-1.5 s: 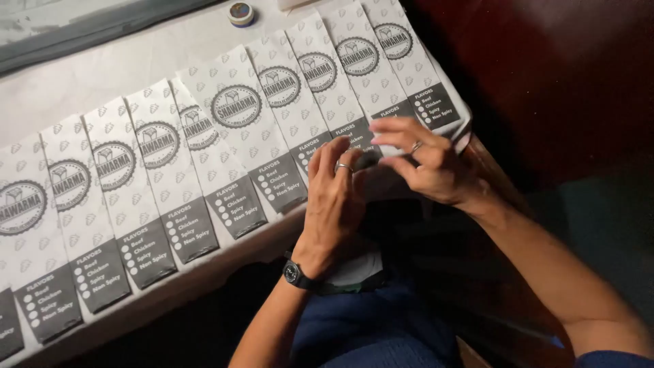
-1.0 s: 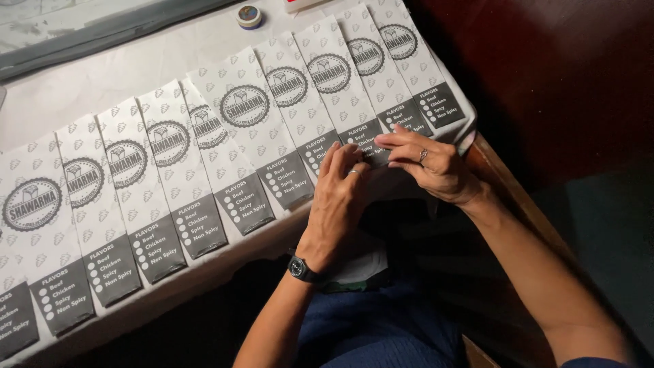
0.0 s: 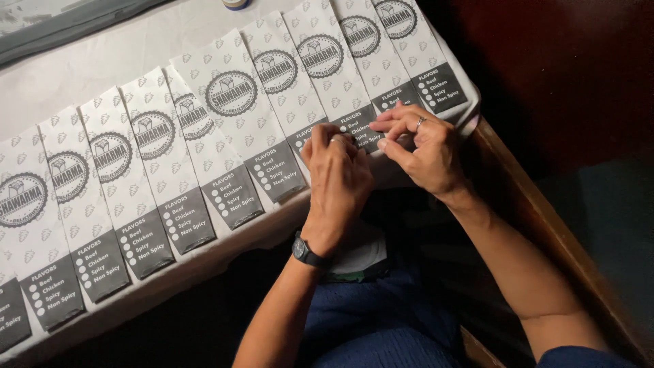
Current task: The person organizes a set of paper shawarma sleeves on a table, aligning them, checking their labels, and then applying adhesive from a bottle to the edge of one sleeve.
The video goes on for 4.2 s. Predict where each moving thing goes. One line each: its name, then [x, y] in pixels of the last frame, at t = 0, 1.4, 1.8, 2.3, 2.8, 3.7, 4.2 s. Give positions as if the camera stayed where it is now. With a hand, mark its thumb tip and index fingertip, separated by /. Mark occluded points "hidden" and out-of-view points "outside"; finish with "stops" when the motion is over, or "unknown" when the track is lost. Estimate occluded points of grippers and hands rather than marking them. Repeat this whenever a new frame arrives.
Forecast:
paper shawarma sleeve: [286, 94] [287, 97] [292, 95] [294, 95] [298, 102] [294, 95] [294, 95]
left hand: [363, 152]/[353, 157] [324, 182]/[316, 165] [318, 180]/[314, 174] [317, 172]/[308, 175] [294, 188]/[306, 168] [333, 269]/[335, 242] [335, 260]/[346, 246]
right hand: [372, 138]/[387, 142] [336, 173]/[328, 163] [338, 171]/[339, 168] [333, 161]/[346, 162] [342, 150]/[331, 147] [391, 253]/[385, 251] [361, 258]/[359, 257]

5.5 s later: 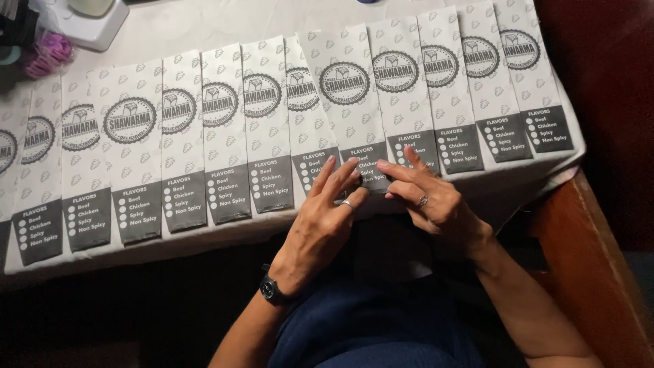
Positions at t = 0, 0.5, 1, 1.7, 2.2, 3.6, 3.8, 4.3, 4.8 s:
left hand: [358, 197]/[362, 193] [361, 184]/[351, 189] [352, 192]/[354, 178] [308, 205]/[302, 188] [304, 203]/[302, 197] [294, 196]/[298, 182] [264, 217]/[260, 204] [259, 216]/[255, 202] [261, 208]/[255, 214]
right hand: [382, 195]/[383, 188] [381, 175]/[394, 185] [379, 172]/[382, 167] [365, 189]/[339, 184] [329, 204]/[327, 199] [334, 181]/[321, 179] [346, 183]/[318, 176] [273, 217]/[270, 205] [278, 205]/[286, 208]

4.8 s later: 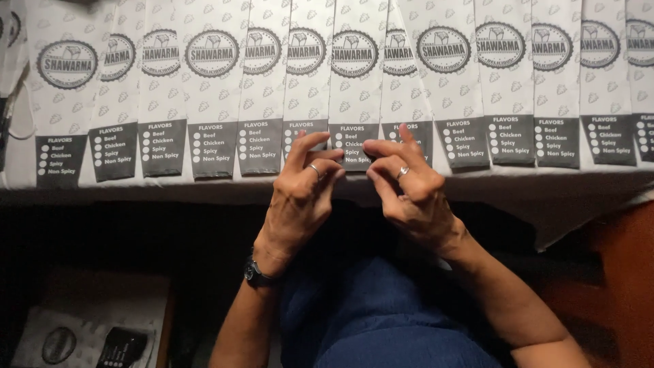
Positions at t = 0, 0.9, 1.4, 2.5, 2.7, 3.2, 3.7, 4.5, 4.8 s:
left hand: [344, 167]/[337, 171] [344, 161]/[332, 148] [333, 162]/[333, 149] [289, 178]/[287, 163] [289, 181]/[288, 175] [288, 173]/[285, 176] [291, 170]/[272, 155] [283, 165]/[269, 149] [258, 179]/[247, 172]
right hand: [365, 166]/[373, 171] [368, 158]/[366, 154] [366, 161]/[363, 151] [313, 180]/[313, 173] [312, 180]/[313, 175] [316, 171]/[322, 175] [301, 163]/[307, 148] [307, 169]/[309, 154] [324, 172]/[318, 152]

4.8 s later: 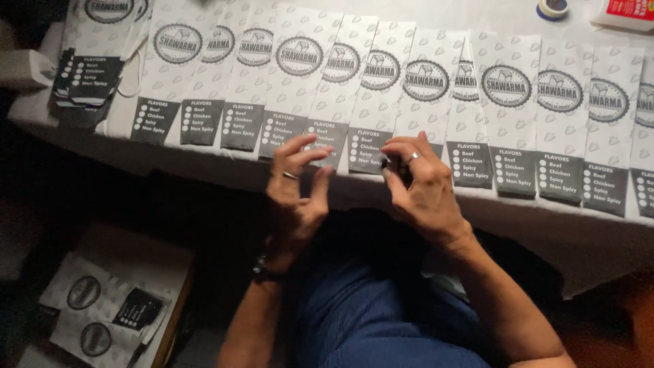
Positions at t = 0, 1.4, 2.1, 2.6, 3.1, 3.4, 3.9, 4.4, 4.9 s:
left hand: [331, 163]/[327, 154] [310, 156]/[302, 158] [329, 155]/[300, 138] [281, 150]/[281, 142] [263, 157]/[261, 141] [264, 159]/[262, 157] [268, 149]/[258, 152] [253, 145]/[250, 132] [257, 146]/[246, 128]
right hand: [383, 171]/[383, 152] [330, 159]/[337, 164] [333, 160]/[330, 151] [346, 163]/[336, 142] [284, 163]/[281, 151] [289, 161]/[291, 162] [286, 154]/[296, 157] [293, 160]/[288, 147] [290, 161]/[286, 145]

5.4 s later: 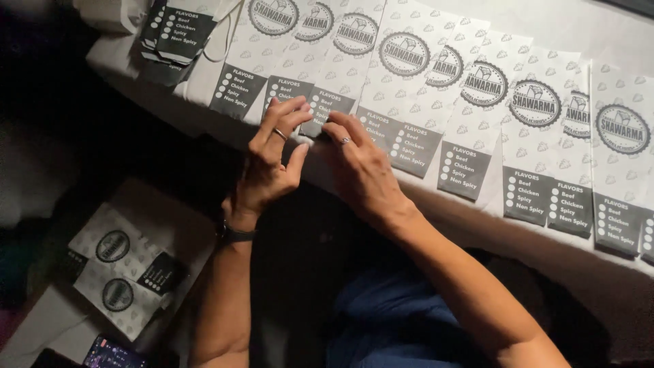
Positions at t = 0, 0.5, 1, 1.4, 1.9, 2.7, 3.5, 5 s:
left hand: [310, 140]/[313, 115] [312, 139]/[309, 136] [314, 132]/[300, 123] [305, 128]/[301, 115] [294, 125]/[300, 114] [262, 121]/[259, 117] [254, 117]/[245, 107] [222, 112]/[217, 108]
right hand: [329, 150]/[323, 129] [331, 145]/[332, 151] [335, 143]/[341, 137] [336, 146]/[336, 137] [338, 145]/[338, 132] [280, 129]/[283, 133] [292, 119]/[288, 113] [243, 115]/[235, 115]

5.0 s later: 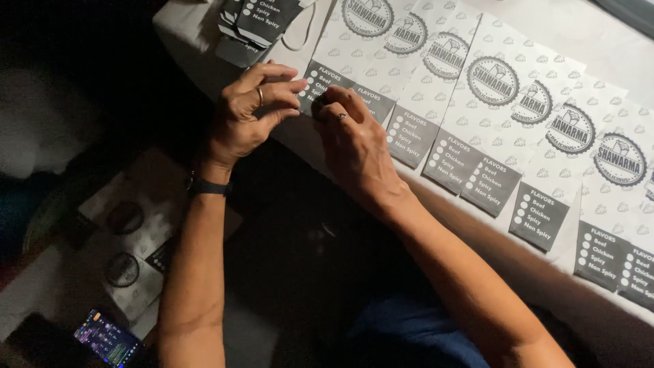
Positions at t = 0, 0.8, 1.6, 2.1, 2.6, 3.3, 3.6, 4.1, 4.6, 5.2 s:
paper shawarma sleeve: [355, 36] [354, 38] [368, 31] [375, 36] [426, 44] hidden hidden hidden hidden hidden
left hand: [300, 109]/[299, 105] [302, 100]/[291, 69] [298, 91]/[272, 68] [286, 103]/[276, 77] [284, 77]/[277, 82] [498, 346]/[521, 348] [525, 355]/[523, 363] [523, 357]/[517, 365] [525, 352]/[514, 366] [522, 348]/[518, 366]
right hand: [323, 117]/[318, 116] [316, 109]/[325, 100] [315, 124]/[329, 96] [304, 115]/[323, 85] [359, 139]/[345, 111] [515, 352]/[528, 346] [531, 365]/outside [534, 364]/[542, 365] [553, 362]/outside [553, 364]/outside

